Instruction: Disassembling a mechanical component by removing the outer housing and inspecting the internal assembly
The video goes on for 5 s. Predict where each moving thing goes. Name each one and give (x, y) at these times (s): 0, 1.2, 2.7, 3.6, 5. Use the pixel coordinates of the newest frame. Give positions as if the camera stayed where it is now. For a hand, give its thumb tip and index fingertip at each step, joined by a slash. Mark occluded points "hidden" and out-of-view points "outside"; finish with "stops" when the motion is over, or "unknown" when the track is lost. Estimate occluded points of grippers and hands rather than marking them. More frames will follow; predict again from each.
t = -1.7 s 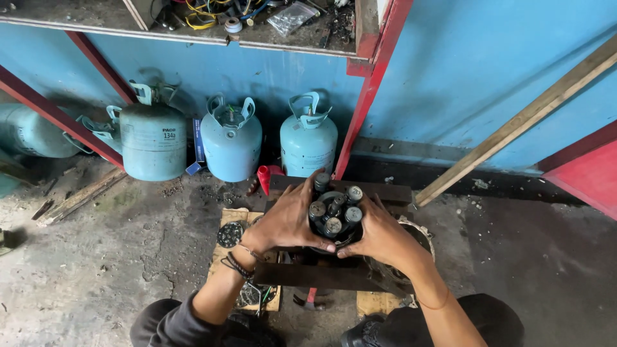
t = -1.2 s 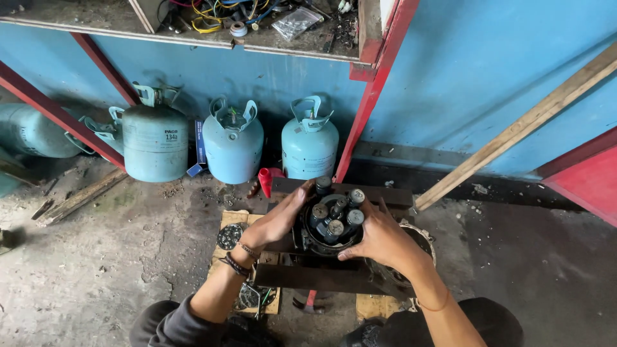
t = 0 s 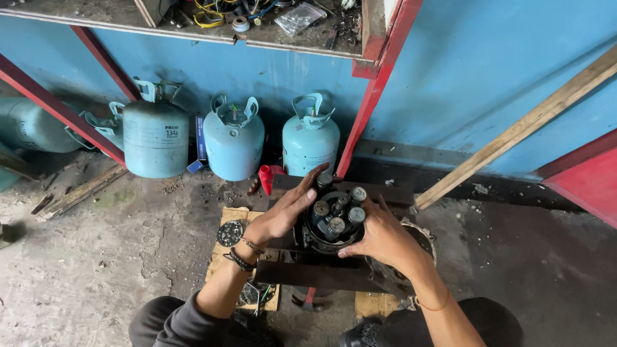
compressor piston and shaft assembly: (335, 218) (335, 215) (336, 216) (336, 212) (315, 227)
left hand: (322, 190)/(326, 165) (321, 230)/(329, 178) (322, 226)/(328, 176) (335, 254)/(323, 169) (301, 262)/(299, 195)
right hand: (332, 260)/(352, 192) (335, 258)/(349, 192) (336, 194)/(335, 186) (377, 212)/(361, 174) (340, 260)/(333, 196)

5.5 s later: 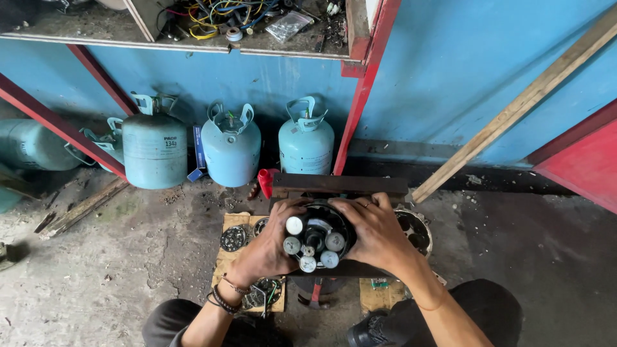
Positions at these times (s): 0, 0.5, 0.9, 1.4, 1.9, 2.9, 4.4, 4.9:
compressor piston and shaft assembly: (316, 236) (322, 246) (323, 251) (313, 214) (315, 185) (327, 182) (331, 239) (320, 232)
left hand: (299, 256)/(307, 209) (295, 255)/(313, 228) (305, 264)/(312, 236) (304, 239)/(304, 194) (282, 208)/(299, 153) (298, 200)/(317, 149) (285, 250)/(320, 208) (293, 275)/(309, 194)
right hand: (330, 256)/(329, 203) (337, 256)/(334, 212) (343, 250)/(333, 214) (331, 222)/(324, 178) (324, 194)/(328, 140) (336, 200)/(337, 150) (336, 236)/(338, 197) (334, 275)/(335, 205)

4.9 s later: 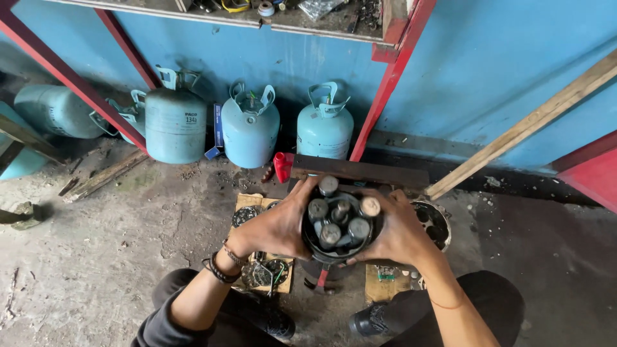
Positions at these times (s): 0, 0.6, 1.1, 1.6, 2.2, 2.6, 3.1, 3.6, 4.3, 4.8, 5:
compressor piston and shaft assembly: (339, 222) (321, 204) (319, 200) (317, 199) (315, 201) (315, 200) (318, 203) (321, 210) (312, 208) (310, 200) (310, 197)
left hand: (309, 261)/(331, 184) (309, 240)/(314, 190) (310, 226)/(311, 201) (302, 217)/(306, 197) (295, 220)/(299, 214) (296, 219)/(300, 214) (300, 224)/(301, 219) (313, 244)/(308, 216) (323, 250)/(299, 206) (323, 240)/(286, 182) (323, 237)/(285, 180)
right hand: (349, 266)/(356, 197) (328, 231)/(332, 195) (322, 196)/(335, 185) (362, 172)/(349, 175) (370, 190)/(360, 184) (376, 225)/(385, 198) (357, 248)/(373, 203) (330, 256)/(356, 203) (334, 248)/(345, 198) (336, 230)/(346, 193) (337, 224)/(344, 192)

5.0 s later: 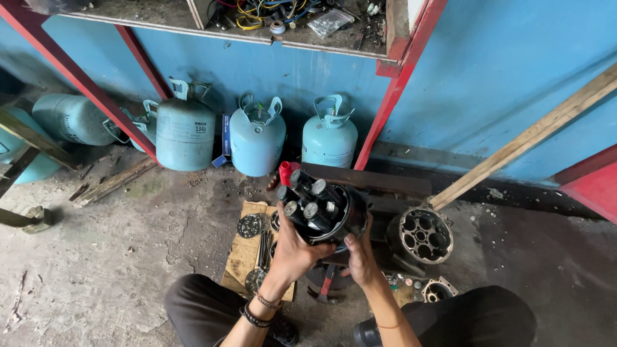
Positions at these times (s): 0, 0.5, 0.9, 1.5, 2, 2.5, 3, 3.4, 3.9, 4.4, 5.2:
compressor piston and shaft assembly: (321, 209) (330, 209) (337, 212) (349, 221) (357, 211) (368, 210) (365, 205) (365, 210) (370, 210) (370, 207) (379, 200)
left hand: (334, 249)/(297, 192) (335, 247)/(303, 192) (337, 250)/(303, 195) (340, 250)/(320, 194) (338, 247)/(326, 183) (328, 236)/(340, 176) (327, 237)/(339, 172) (324, 237)/(336, 174) (328, 237)/(341, 174) (331, 239)/(339, 171) (336, 235)/(336, 174)
right hand: (348, 236)/(354, 204) (352, 238)/(351, 205) (356, 235)/(346, 211) (374, 225)/(359, 218) (371, 215)/(362, 218) (371, 231)/(357, 223) (370, 231)/(360, 228) (374, 230)/(363, 228) (381, 237)/(373, 234) (385, 249)/(372, 241) (463, 269)/(460, 274)

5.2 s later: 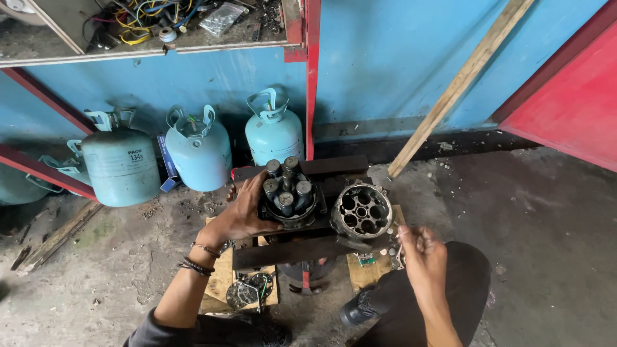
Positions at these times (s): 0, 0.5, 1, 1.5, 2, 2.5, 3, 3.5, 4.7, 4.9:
round metal housing with cylinder bores: (362, 213) (362, 212) (359, 214) (363, 223) (346, 226) (334, 235) (320, 244) (303, 243) (289, 281) (289, 282)
left hand: (278, 232)/(265, 171) (281, 233)/(268, 172) (289, 233)/(269, 168) (286, 232)/(264, 171) (287, 252)/(274, 208) (339, 283)/(302, 213) (315, 288)/(315, 223) (298, 274)/(308, 236) (287, 317)/(285, 228) (281, 322)/(281, 229)
right hand: (402, 232)/(402, 238) (379, 216)/(388, 209) (373, 223)/(377, 219) (385, 225)/(385, 207) (377, 223)/(383, 201) (369, 221)/(373, 192) (355, 227)/(359, 198) (350, 227)/(343, 217) (346, 269)/(341, 230) (348, 274)/(345, 228)

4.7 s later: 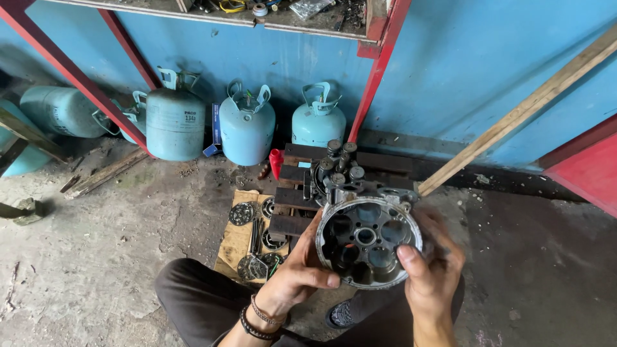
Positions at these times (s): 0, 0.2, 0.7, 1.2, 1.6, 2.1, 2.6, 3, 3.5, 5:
round metal housing with cylinder bores: (367, 238) (367, 240) (361, 248) (383, 249) (380, 239) (391, 236) (404, 238) (378, 240) (376, 243) (371, 245)
left hand: (328, 284)/(335, 207) (320, 288)/(331, 207) (309, 266)/(333, 218) (307, 228)/(317, 205) (329, 279)/(314, 274) (270, 233)/(281, 235) (273, 229)/(274, 245) (366, 274)/(363, 229) (379, 282)/(350, 244) (373, 283)/(345, 244)
right hand: (400, 251)/(396, 218) (400, 257)/(401, 217) (395, 273)/(400, 226) (424, 282)/(425, 260) (413, 270)/(414, 227) (428, 258)/(429, 223) (438, 256)/(441, 222) (412, 252)/(412, 222) (406, 259)/(408, 227) (394, 272)/(403, 240)

